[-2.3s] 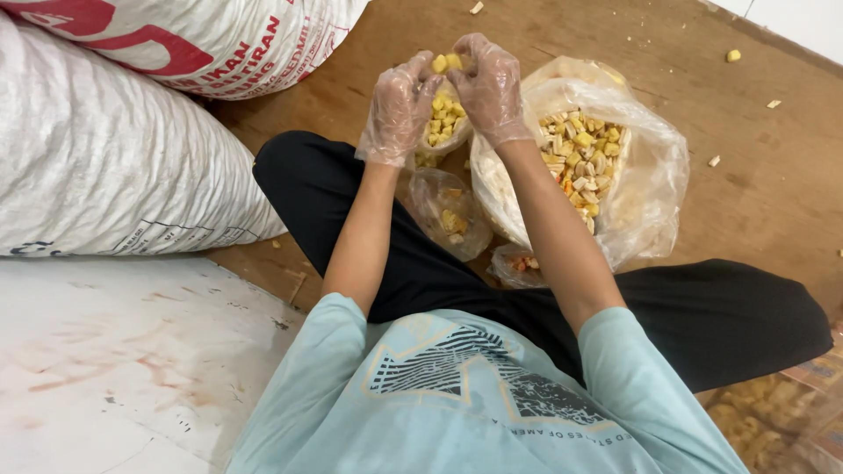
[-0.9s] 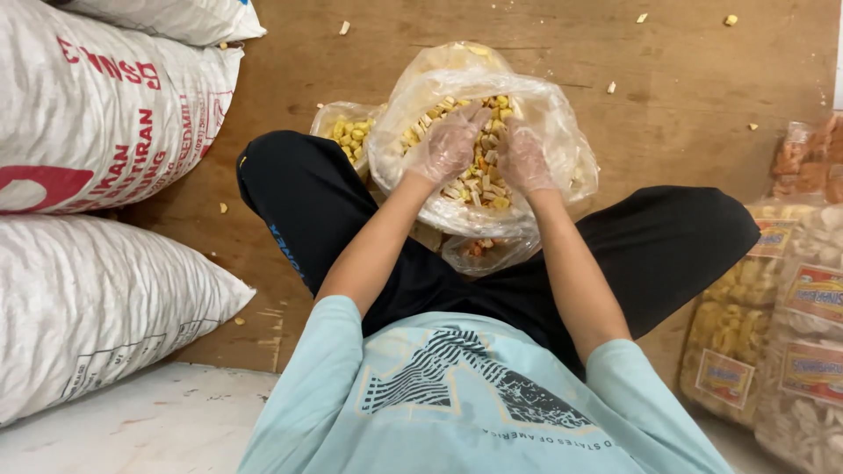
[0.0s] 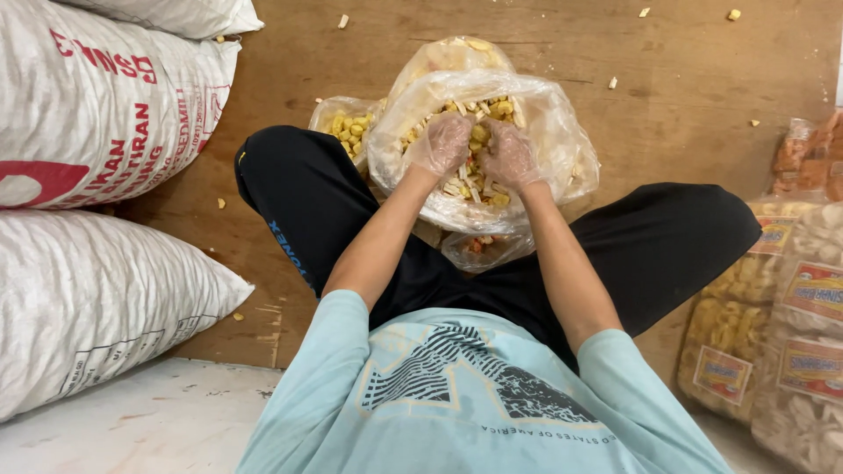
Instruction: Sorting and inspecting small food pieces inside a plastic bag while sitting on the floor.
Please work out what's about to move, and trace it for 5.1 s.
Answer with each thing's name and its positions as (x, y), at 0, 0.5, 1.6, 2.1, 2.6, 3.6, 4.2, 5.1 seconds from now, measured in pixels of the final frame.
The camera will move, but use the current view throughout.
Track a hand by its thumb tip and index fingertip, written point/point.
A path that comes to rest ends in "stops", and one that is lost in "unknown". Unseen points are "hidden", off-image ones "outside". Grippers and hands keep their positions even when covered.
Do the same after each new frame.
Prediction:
yellow snack piece: (478, 133) (473, 116) (315, 107) (296, 109) hidden hidden hidden hidden
yellow snack piece: hidden (488, 122) (339, 103) (317, 99) hidden hidden hidden hidden
left hand: (467, 138)/(478, 125) (472, 122)/(476, 106) (319, 116)/(306, 104) (299, 120)/(286, 104) (304, 116)/(292, 100) (440, 164)/(439, 166) (441, 165)/(439, 173) (444, 164)/(446, 162)
right hand: (480, 154)/(478, 125) (476, 129)/(484, 112) (335, 114)/(330, 94) (317, 109)/(308, 88) (340, 93)/(335, 76) (474, 156)/(464, 147) (487, 149)/(480, 140) (477, 152)/(472, 144)

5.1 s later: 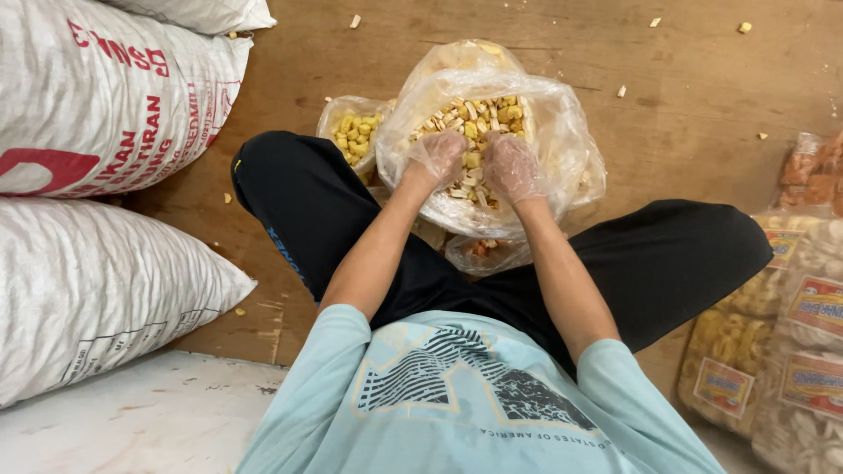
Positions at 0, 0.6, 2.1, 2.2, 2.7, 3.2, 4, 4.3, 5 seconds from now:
yellow snack piece: hidden (473, 128) (325, 116) (315, 117) hidden hidden hidden hidden hidden
yellow snack piece: hidden (486, 130) (354, 102) (336, 104) hidden hidden hidden hidden hidden
left hand: (452, 164)/(454, 162) (468, 142)/(479, 118) (331, 121)/(323, 108) (320, 127)/(316, 116) (311, 128)/(292, 100) (351, 110)/(350, 92) (464, 148)/(479, 138) (461, 148)/(466, 150) (455, 155)/(455, 160)
right hand: (485, 153)/(481, 145) (480, 138)/(487, 122) (356, 102)/(352, 96) (344, 100)/(337, 99) (328, 94)/(308, 82) (406, 84)/(400, 76) (502, 155)/(501, 137) (506, 151)/(505, 138) (506, 146)/(496, 104)

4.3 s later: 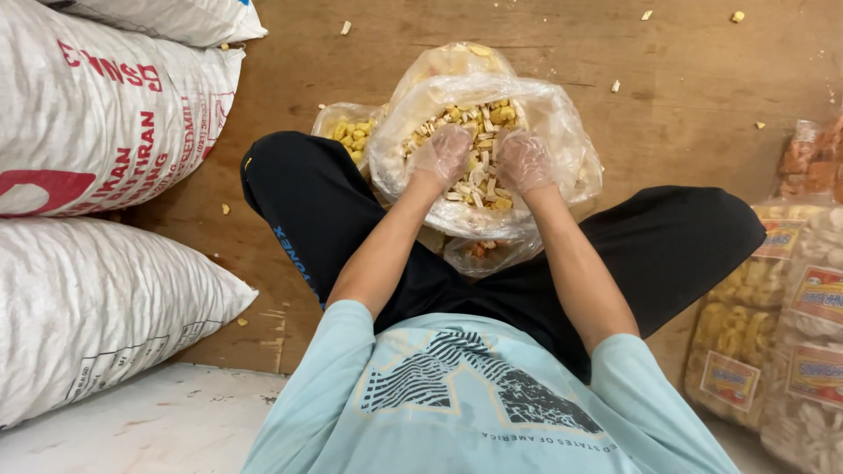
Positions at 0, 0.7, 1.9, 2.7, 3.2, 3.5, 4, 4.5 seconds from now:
yellow snack piece: hidden hidden hidden (452, 136) (373, 126) (313, 117) hidden hidden
yellow snack piece: hidden hidden hidden hidden (393, 129) (334, 116) hidden hidden
left hand: (455, 153)/(460, 154) (449, 160)/(449, 165) (445, 141)/(456, 133) (453, 146)/(458, 129) (384, 135)/(369, 115) (319, 124)/(305, 109) (305, 121)/(285, 104) (334, 113)/(326, 99)
right hand: (500, 155)/(498, 141) (499, 150)/(487, 108) (463, 171)/(453, 156) (458, 151)/(446, 123) (390, 143)/(389, 125) (339, 119)/(347, 124) (320, 108)/(322, 95) (370, 102)/(376, 104)

